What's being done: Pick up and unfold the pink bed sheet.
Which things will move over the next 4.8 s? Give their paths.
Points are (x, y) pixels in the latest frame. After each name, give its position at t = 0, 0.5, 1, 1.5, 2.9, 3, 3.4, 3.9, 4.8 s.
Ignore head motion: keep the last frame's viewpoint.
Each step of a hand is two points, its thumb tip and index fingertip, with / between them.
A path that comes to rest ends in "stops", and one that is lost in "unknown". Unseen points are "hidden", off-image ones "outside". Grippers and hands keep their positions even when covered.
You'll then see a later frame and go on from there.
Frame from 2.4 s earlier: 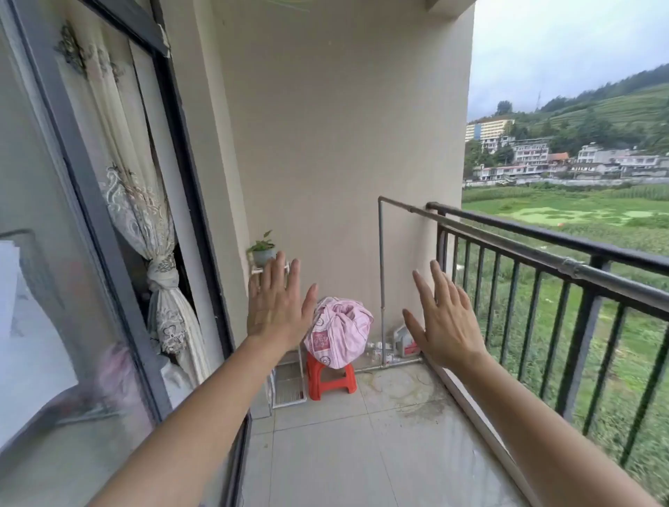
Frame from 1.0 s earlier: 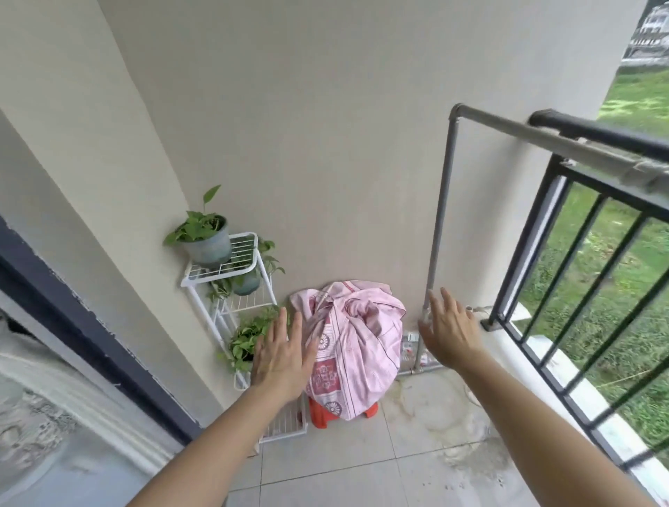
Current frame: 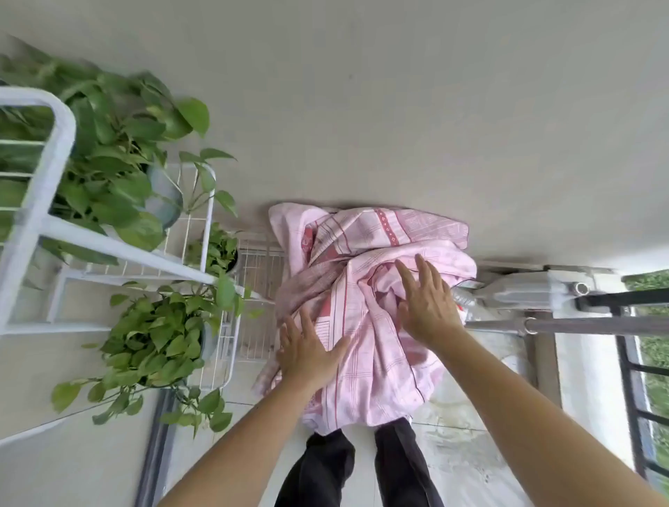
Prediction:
pink patterned bed sheet: (366, 308) (366, 301) (368, 300) (350, 302) (339, 326) (338, 326) (339, 334) (377, 391) hidden
left hand: (351, 331)/(301, 304) (332, 341)/(308, 322) (323, 336)/(296, 302) (286, 377)/(288, 355) (277, 397)/(264, 393) (280, 394)/(265, 389) (290, 383)/(280, 381) (368, 426)/(422, 393) unknown
right hand: (402, 296)/(402, 257) (386, 277)/(373, 244) (411, 312)/(412, 265) (374, 310)/(368, 242) (371, 327)/(425, 279) (380, 330)/(439, 303) (391, 351)/(428, 302) (486, 325)/(459, 167) unknown

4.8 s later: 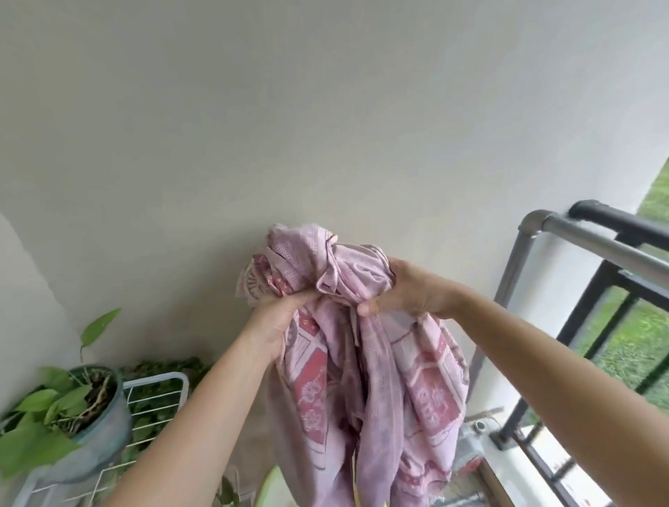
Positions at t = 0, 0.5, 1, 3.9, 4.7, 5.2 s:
pink patterned bed sheet: (355, 366) (377, 354) (377, 339) (385, 245) (384, 278) (377, 279)
left hand: (330, 296)/(323, 293) (308, 246)/(307, 238) (403, 247)/(366, 213) (327, 47)/(340, 54) (314, 92)/(352, 116) (401, 244)/(351, 184)
right hand: (360, 315)/(348, 275) (465, 265)/(472, 248) (417, 297)/(413, 268) (474, 186)/(468, 179) (448, 170)/(450, 135) (445, 169)/(438, 154)

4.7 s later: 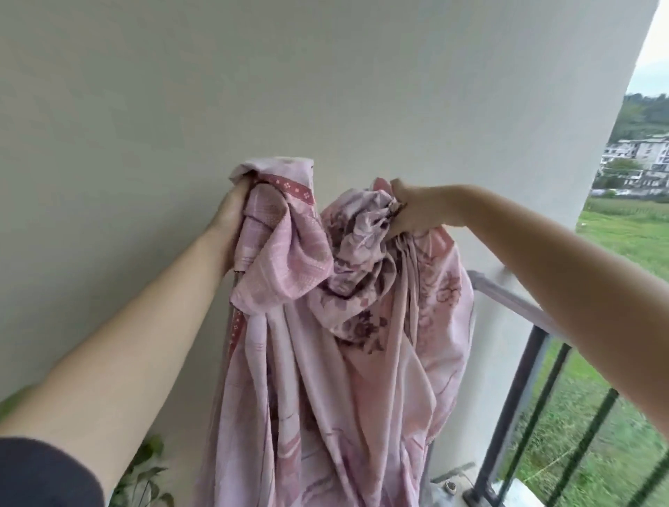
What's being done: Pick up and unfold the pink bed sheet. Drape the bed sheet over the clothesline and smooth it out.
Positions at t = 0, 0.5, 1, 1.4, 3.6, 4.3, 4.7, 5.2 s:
pink patterned bed sheet: (329, 340) (327, 338) (329, 319) (321, 270) (638, 388) outside outside (509, 488)
left hand: (260, 169)/(294, 193) (344, 307)/(302, 246) (269, 226)/(272, 205) (303, 158)/(303, 152) (626, 124)/(665, 146) outside (489, 273)/(459, 257) (468, 341)/(428, 284)
right hand: (385, 238)/(387, 206) (388, 233)/(381, 219) (379, 269)/(423, 219) (353, 331)/(383, 268) outside unknown

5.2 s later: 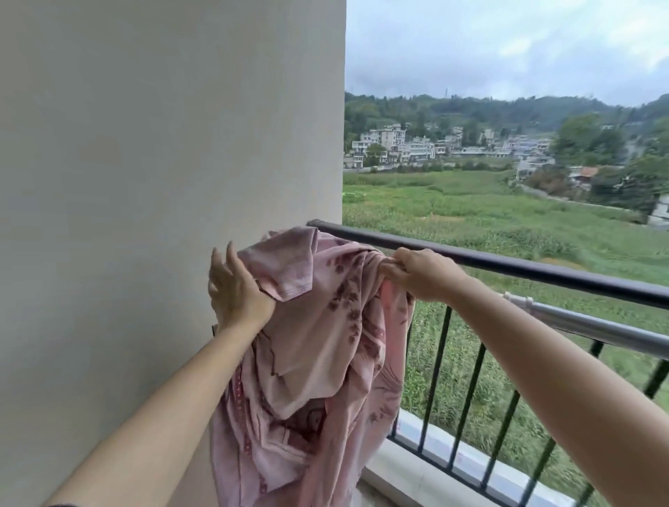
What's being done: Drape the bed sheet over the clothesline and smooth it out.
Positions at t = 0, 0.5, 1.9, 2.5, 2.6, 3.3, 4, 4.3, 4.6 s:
pink patterned bed sheet: (311, 355) (337, 352) (294, 313) (329, 338) (330, 343) (339, 340) (295, 353) (327, 349) (320, 343)
left hand: (270, 279)/(232, 247) (335, 297)/(288, 264) (237, 190)/(241, 193) (311, 209)/(303, 204) (321, 196)/(312, 212) (285, 208)/(305, 187) (226, 268)/(207, 251) (325, 302)/(272, 251) (237, 272)/(234, 269)
right hand: (379, 262)/(397, 272) (382, 280)/(388, 265) (313, 271)/(307, 263) (386, 276)/(377, 243) (383, 268)/(387, 231) (384, 281)/(385, 228) (351, 227)/(352, 232) (335, 219)/(338, 225) (323, 246)/(333, 227)

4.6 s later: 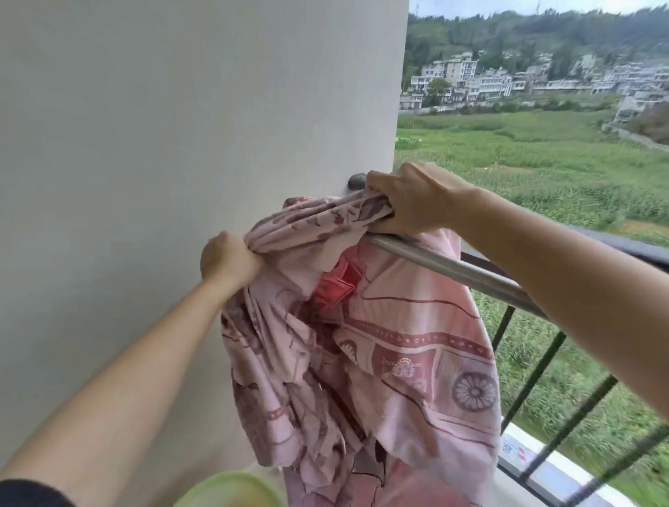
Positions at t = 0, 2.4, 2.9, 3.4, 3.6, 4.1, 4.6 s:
pink patterned bed sheet: (350, 345) (315, 228) (400, 169) (619, 293) (625, 341) (439, 418) (400, 446)
right hand: (361, 223)/(377, 196) (411, 89)/(423, 58) outside outside outside (563, 249)/(646, 286) (542, 385)/(589, 399)

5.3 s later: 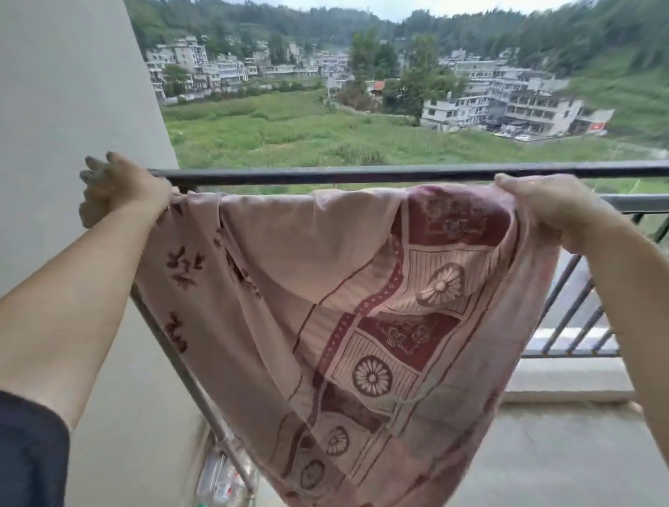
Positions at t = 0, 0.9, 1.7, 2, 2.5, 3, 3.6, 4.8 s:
pink patterned bed sheet: (345, 319) (586, 279) (614, 343) (656, 340) (664, 343) (553, 321) (501, 300) (586, 331)
left hand: (147, 179)/(110, 167) (542, 22)/(509, 76) (590, 169)/(570, 185) (571, 155)/(546, 172) outside outside (590, 291)/(590, 288) outside
right hand: (492, 172)/(496, 198) outside outside outside outside outside (637, 313)/(619, 298) outside/(628, 315)

